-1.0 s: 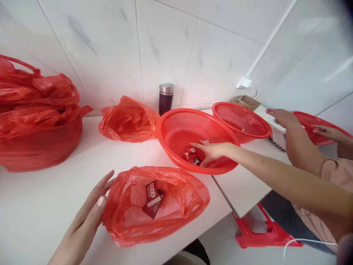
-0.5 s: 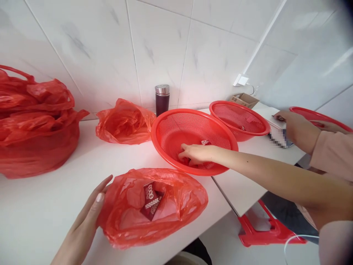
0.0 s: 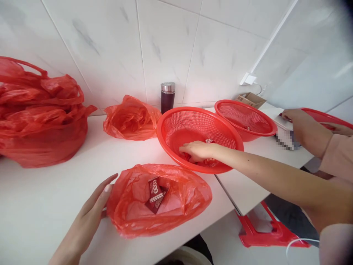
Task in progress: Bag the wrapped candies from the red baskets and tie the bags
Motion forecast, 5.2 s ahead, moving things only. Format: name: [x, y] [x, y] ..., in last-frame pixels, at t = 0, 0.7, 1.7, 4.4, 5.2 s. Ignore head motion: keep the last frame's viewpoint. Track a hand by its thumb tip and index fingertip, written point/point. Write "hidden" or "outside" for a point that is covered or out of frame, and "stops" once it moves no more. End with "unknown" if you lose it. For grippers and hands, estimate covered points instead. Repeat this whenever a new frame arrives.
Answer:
red plastic bag: [158, 199] [134, 207] [138, 206] [66, 233] [91, 248]
handful of red wrapped candies: [190, 156] [156, 189] [163, 192] hidden hidden
red and gold wrapped candy: [210, 160] [210, 160] [207, 148] hidden hidden
left hand: [112, 185]/[119, 175] [103, 196]/[104, 188] [100, 186]/[109, 173] [66, 121]/[73, 156] [75, 180]/[100, 170]
right hand: [192, 160]/[187, 157] [161, 198]/[154, 190] [202, 148]/[204, 146] [84, 153]/[86, 154] [101, 166]/[111, 179]

